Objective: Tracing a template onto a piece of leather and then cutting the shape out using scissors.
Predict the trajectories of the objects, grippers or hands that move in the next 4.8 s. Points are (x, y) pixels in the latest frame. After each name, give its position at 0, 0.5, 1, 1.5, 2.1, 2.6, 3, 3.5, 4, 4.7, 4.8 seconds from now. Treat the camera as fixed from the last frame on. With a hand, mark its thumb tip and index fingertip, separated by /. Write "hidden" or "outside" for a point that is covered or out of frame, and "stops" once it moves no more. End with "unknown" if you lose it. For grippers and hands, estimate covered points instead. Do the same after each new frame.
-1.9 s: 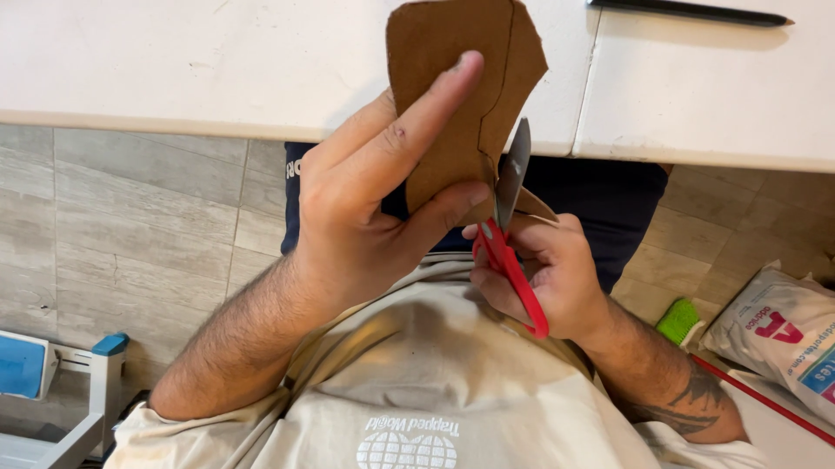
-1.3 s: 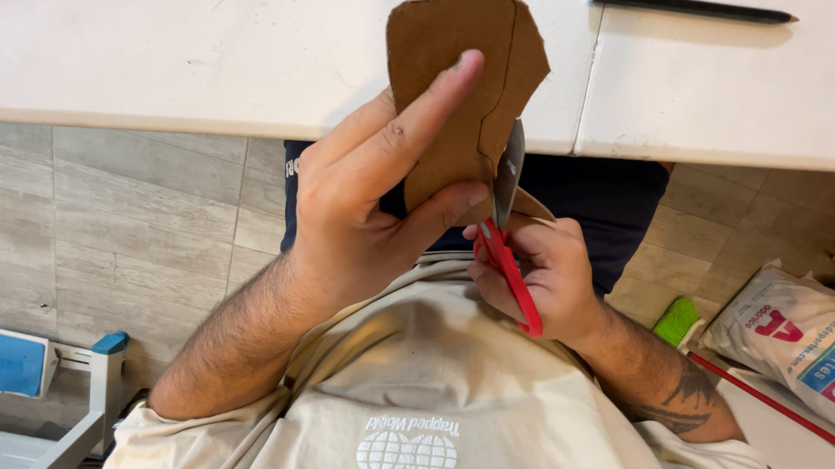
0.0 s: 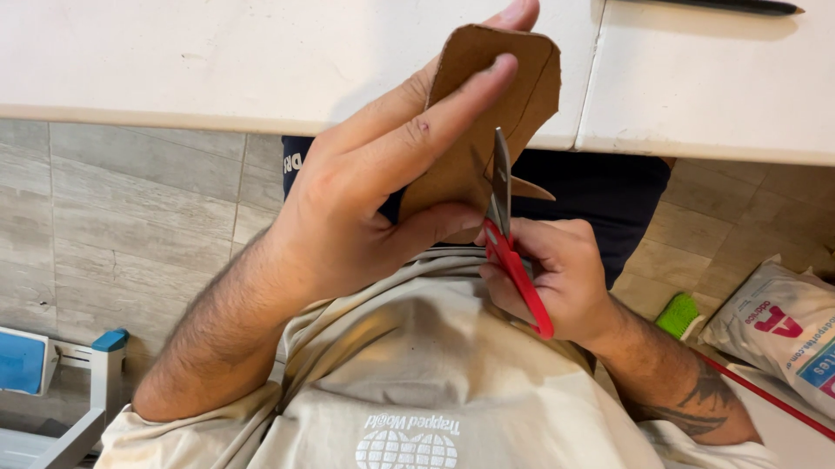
brown leather piece: (480, 137) (470, 151) (479, 124) (471, 147) (475, 147) (472, 154) (468, 159) (462, 159) (468, 156) stops
red-handled scissors: (500, 232) (493, 242) (494, 238) (493, 232) (493, 230) (491, 235) (493, 236) (489, 234) (496, 226) (501, 213) (499, 207)
left hand: (480, 225)/(508, 81) (445, 257)/(500, 96) (441, 193)/(414, 95) (457, 181)/(441, 181) (460, 182)/(438, 187) (460, 185)/(410, 208) (461, 187)/(424, 206) (456, 189)/(424, 206) (464, 191)/(458, 205) stops
right hand: (488, 274)/(483, 248) (493, 284)/(491, 259) (487, 285)/(483, 258) (492, 288)/(486, 260) (490, 278)/(486, 256) (489, 287)/(492, 272) (492, 290)/(506, 275) (489, 280)/(493, 265) (481, 290)/(482, 275) (485, 284)/(477, 270) (482, 283)/(480, 274)

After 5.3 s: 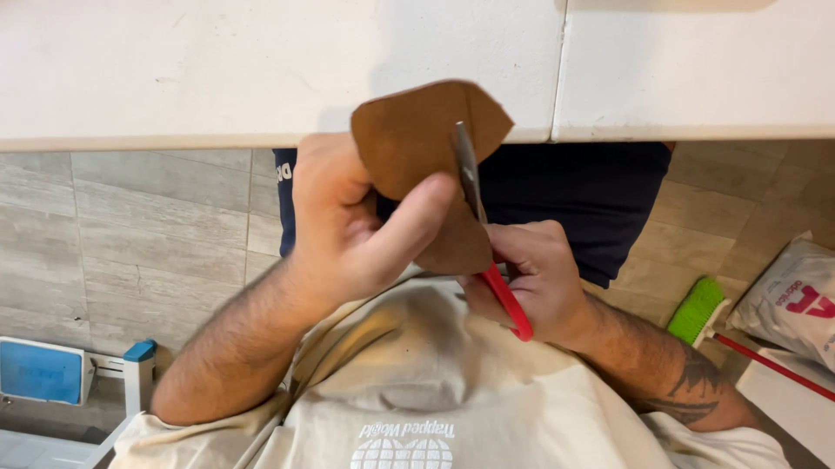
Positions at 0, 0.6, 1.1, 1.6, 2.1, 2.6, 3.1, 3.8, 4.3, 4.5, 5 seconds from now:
brown leather piece: (436, 162) (449, 167) (444, 167) (460, 189) (463, 191) (467, 192) (466, 195) (460, 197) (455, 204) (445, 215) (448, 220)
red-handled scissors: (480, 219) (490, 209) (490, 209) (491, 201) (488, 201) (498, 201) (496, 202) (491, 207) (487, 223) (483, 231) (483, 234)
left hand: (435, 189)/(414, 206) (456, 188)/(438, 204) (446, 189)/(427, 209) (448, 167)/(406, 201) (442, 168)/(421, 197) (445, 174)/(432, 199) (442, 177)/(428, 196) (451, 174)/(433, 194) (449, 185)/(437, 178) (441, 190)/(422, 192) (442, 187)/(428, 201)
right hand: (470, 285)/(462, 270) (473, 280)/(478, 273) (475, 276)/(476, 273) (471, 285)/(479, 278) (471, 281)/(482, 275) (469, 276)/(471, 270) (463, 278)/(467, 273) (457, 284)/(472, 278) (467, 278)/(463, 268) (468, 273)/(460, 250) (472, 283)/(465, 262)

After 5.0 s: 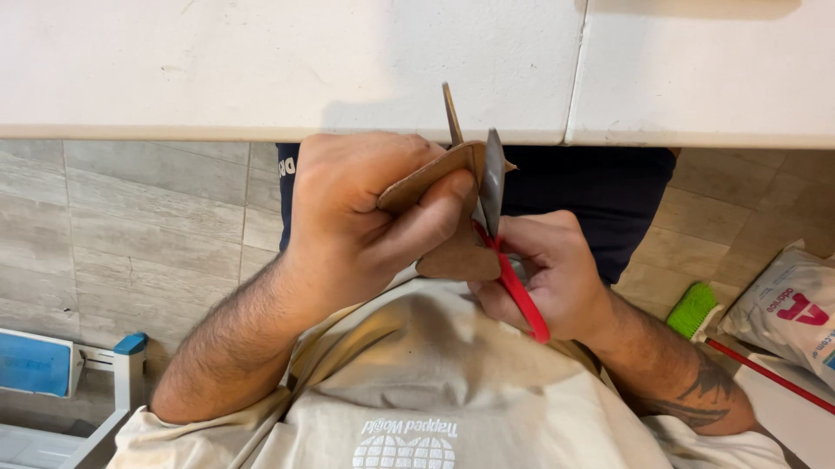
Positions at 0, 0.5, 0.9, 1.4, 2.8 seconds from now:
brown leather piece: (465, 219) (462, 222) (425, 181) (426, 191) (431, 205)
left hand: (460, 186)/(445, 199) (464, 187)/(442, 203) (462, 186)/(458, 197) (475, 175)/(459, 187) (463, 210)/(429, 233)
right hand: (481, 283)/(475, 261) (486, 280)/(481, 254) (479, 277)/(472, 253) (478, 276)/(480, 259) (488, 272)/(484, 243)

